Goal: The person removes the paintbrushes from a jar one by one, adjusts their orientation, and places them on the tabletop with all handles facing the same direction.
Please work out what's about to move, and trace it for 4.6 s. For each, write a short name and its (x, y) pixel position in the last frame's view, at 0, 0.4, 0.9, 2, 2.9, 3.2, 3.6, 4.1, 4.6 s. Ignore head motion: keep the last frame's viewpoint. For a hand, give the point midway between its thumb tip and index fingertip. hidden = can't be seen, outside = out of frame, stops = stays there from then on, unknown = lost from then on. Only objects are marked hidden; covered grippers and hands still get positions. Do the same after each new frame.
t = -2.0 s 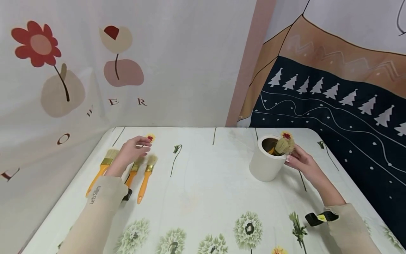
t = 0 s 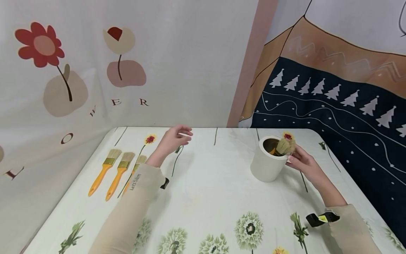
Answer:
narrow orange-handled paintbrush: (278, 148) (278, 148) (278, 148) (278, 148) (281, 149) (281, 149) (281, 149) (278, 149) (277, 139)
left hand: (186, 134) (200, 134) (219, 135) (267, 138) (279, 147) (279, 148) (278, 148) (279, 138) (274, 120)

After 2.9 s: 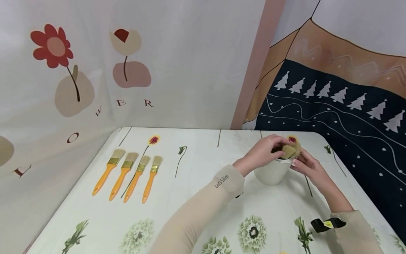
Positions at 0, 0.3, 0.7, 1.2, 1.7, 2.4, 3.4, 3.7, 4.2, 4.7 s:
narrow orange-handled paintbrush: (285, 152) (285, 152) (286, 152) (282, 152) (282, 141) (252, 128) (185, 148) (174, 155) (170, 168) (168, 174)
left hand: (284, 149) (283, 150) (283, 150) (284, 141) (279, 122) (243, 113) (175, 131) (165, 137) (164, 146) (165, 153)

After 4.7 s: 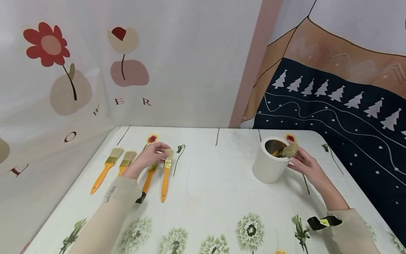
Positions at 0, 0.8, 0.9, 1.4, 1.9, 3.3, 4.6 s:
left hand: (163, 152) (165, 158) (165, 158) (164, 154) (164, 149) (179, 139) (210, 133)

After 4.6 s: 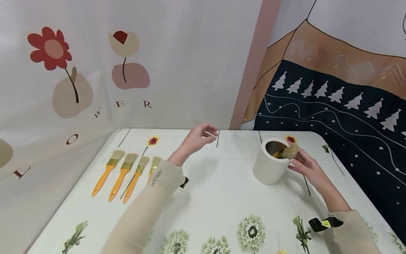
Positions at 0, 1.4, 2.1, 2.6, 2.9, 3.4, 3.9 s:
left hand: (211, 135) (260, 142) (279, 150) (283, 155) (283, 156) (280, 156) (278, 150)

